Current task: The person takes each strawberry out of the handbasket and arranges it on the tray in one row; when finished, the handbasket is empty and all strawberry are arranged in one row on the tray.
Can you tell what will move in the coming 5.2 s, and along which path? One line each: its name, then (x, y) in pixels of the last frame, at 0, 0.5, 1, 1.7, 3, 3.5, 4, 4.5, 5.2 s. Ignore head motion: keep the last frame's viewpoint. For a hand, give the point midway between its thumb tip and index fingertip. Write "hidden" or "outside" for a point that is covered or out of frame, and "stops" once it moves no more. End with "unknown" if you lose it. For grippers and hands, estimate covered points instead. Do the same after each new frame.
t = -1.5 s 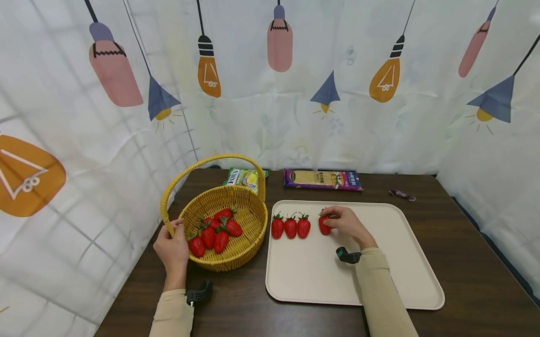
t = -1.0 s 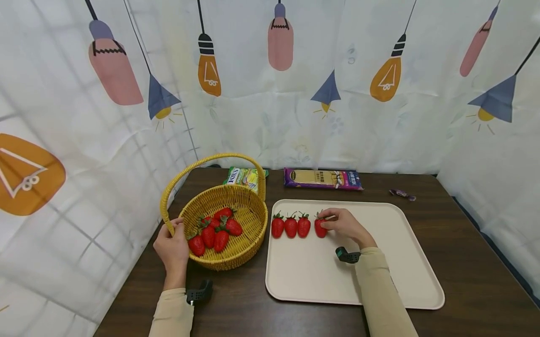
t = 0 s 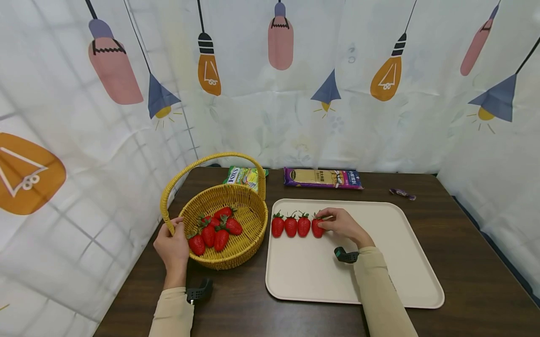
red strawberry: (221, 240) (221, 240) (221, 240) (221, 240) (221, 240) (221, 240) (224, 249) stops
right hand: (310, 223) (309, 224) (311, 223) (310, 205) (213, 227) (207, 233) (207, 245) (210, 252) (208, 254)

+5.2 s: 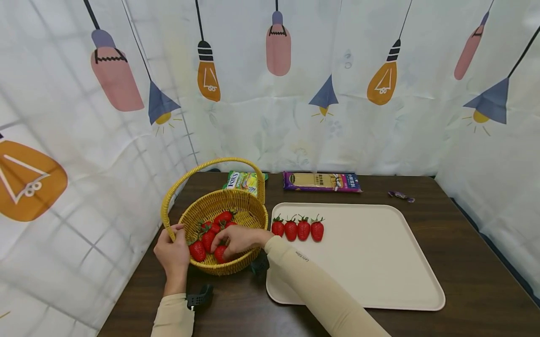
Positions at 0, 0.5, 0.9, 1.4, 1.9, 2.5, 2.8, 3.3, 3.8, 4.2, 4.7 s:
red strawberry: (222, 254) (220, 246) (236, 236) (262, 235) (291, 228) (327, 212) (336, 218) (339, 229) (334, 228) (332, 229) (330, 230)
right hand: (209, 258) (206, 247) (223, 235) (250, 233) (279, 226) (318, 207) (328, 214) (331, 224) (326, 224) stops

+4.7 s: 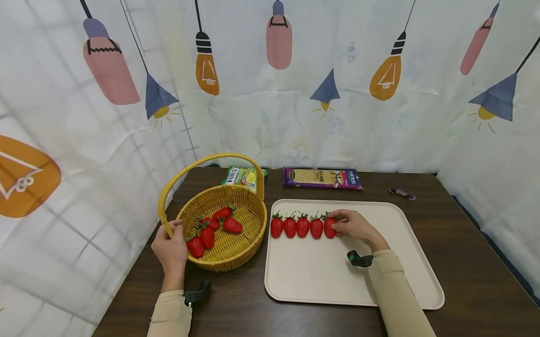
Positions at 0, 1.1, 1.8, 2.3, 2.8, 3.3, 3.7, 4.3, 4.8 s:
red strawberry: (233, 226) (233, 226) (233, 226) (233, 226) (233, 226) (233, 226) (232, 227) (229, 237) (231, 242)
right hand: (323, 223) (331, 214) (313, 201) (264, 213) (232, 210) (217, 216) (216, 224) (215, 239) (213, 245)

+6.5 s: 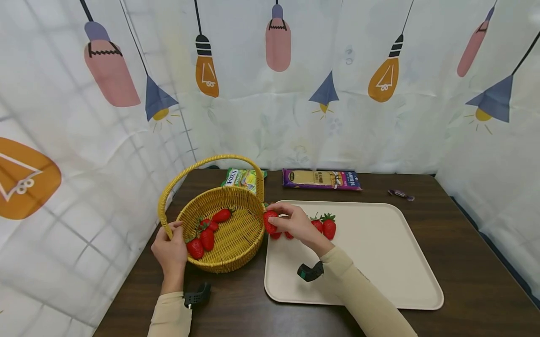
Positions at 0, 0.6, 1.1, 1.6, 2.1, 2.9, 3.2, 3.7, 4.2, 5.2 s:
red strawberry: (271, 221) (317, 215) (340, 211) (355, 217) (350, 226) (344, 230) stops
right hand: (259, 216) (309, 210) (332, 206) (347, 213) (342, 222) (336, 226) (335, 227) (335, 226) (342, 218) (296, 208)

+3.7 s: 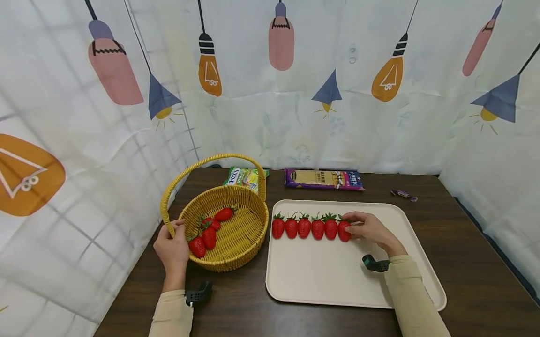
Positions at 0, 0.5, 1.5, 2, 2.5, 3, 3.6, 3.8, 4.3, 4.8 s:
red strawberry: (197, 246) (197, 246) (197, 246) (197, 246) (197, 246) (197, 246) (197, 246) (196, 248) (201, 253) (208, 254)
right hand: (337, 226) (344, 218) (298, 208) (243, 215) (210, 222) (197, 227) (186, 240) (182, 246) (189, 257) (193, 262)

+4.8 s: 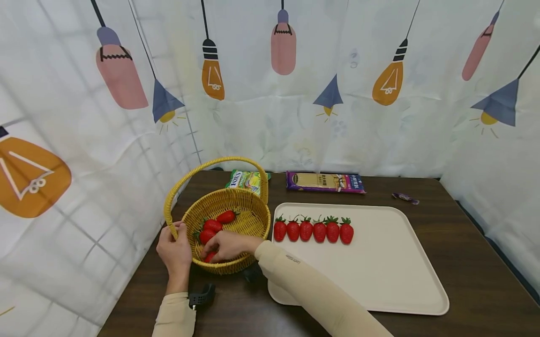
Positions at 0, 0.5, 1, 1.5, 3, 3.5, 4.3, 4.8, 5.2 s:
red strawberry: (210, 256) (226, 244) (248, 231) (277, 224) (355, 216) (366, 226) (363, 234) stops
right hand: (196, 263) (208, 246) (236, 230) (267, 224) (348, 212) (359, 224) (354, 230) stops

